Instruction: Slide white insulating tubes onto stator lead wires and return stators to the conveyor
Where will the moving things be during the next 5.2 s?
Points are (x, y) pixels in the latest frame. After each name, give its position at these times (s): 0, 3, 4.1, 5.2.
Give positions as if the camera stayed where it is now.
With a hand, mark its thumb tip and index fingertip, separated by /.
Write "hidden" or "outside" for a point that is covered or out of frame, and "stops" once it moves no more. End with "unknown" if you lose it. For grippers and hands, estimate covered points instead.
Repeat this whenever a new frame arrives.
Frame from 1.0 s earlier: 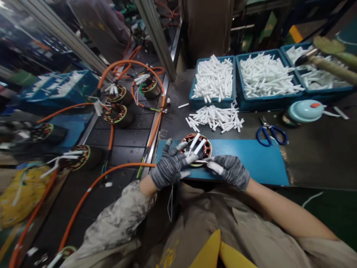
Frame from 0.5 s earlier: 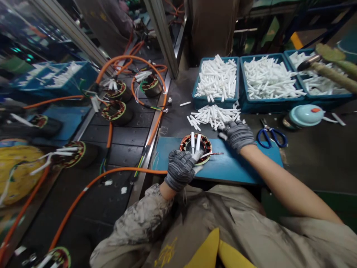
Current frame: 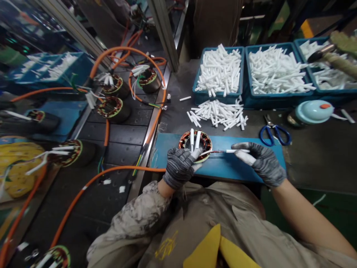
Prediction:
copper-wound stator with orange cable: (195, 147) (60, 197) stops
copper-wound stator with orange cable: (113, 109) (165, 140) (186, 145) (197, 155)
left hand: (200, 159)/(201, 149) (177, 150)/(169, 138) (156, 148)/(154, 138) unknown
right hand: (235, 153)/(232, 149) (221, 161)/(217, 159) (173, 170)/(167, 147) (209, 148)/(202, 132)

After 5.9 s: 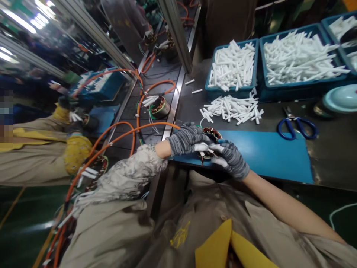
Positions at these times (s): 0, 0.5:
copper-wound stator with orange cable: (209, 144) (216, 145)
left hand: (206, 148)/(208, 142) (211, 140)/(210, 140)
right hand: (211, 156)/(206, 148) (233, 155)/(225, 141)

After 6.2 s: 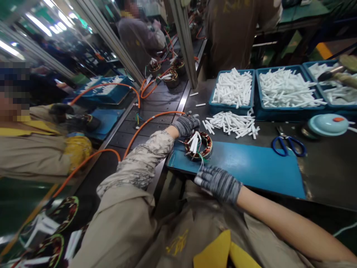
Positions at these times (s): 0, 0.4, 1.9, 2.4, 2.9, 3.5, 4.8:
copper-wound stator with orange cable: hidden (202, 149) (203, 153) (203, 154) (202, 155) (205, 154) (207, 157)
right hand: (206, 182)/(200, 177) (218, 165)/(213, 150) (219, 161)/(212, 151) (221, 162)/(214, 153) (218, 161)/(209, 153) (220, 162)/(213, 153) (211, 159)/(208, 157)

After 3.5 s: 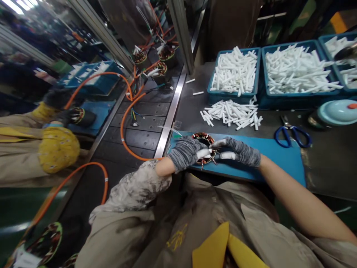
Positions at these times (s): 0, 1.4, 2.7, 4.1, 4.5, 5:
copper-wound stator with orange cable: (203, 148) (205, 151) (210, 154) (207, 149) (209, 152) (208, 143)
left hand: (208, 150)/(203, 148) (215, 156)/(202, 155) (208, 151)/(212, 144) (210, 158)/(205, 129) (201, 163)/(209, 153) (207, 156)/(207, 144)
right hand: (219, 157)/(211, 147) (210, 155)/(206, 152) (217, 154)/(209, 153) (222, 159)/(221, 147) (217, 166)/(216, 164) (238, 128)/(238, 125)

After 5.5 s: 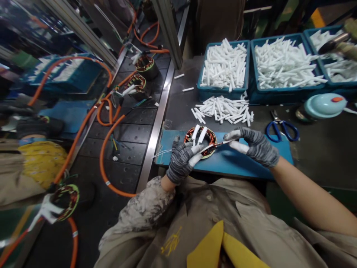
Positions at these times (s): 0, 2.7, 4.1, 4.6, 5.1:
copper-wound stator with orange cable: (200, 142) (64, 213) stops
copper-wound stator with orange cable: (136, 86) (136, 86) hidden hidden (185, 153)
left hand: (197, 153)/(201, 146) (137, 121)/(123, 118) unknown
right hand: (229, 142)/(224, 139) (242, 154)/(240, 149) (241, 153)/(238, 149) (240, 152)/(237, 148) (238, 150)/(235, 146)

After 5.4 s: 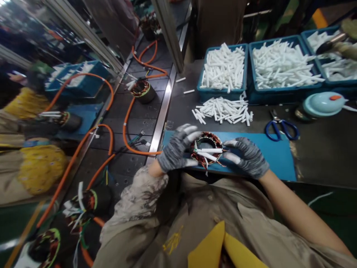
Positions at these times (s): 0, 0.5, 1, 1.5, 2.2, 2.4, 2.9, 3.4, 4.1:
right hand: (224, 152)/(221, 144) (224, 150)/(223, 153) (226, 159)/(223, 150) (227, 151)/(216, 143) (208, 154)/(212, 156) (208, 151)/(211, 157) (219, 153)/(217, 146) (222, 154)/(224, 149) (217, 161)/(208, 156)

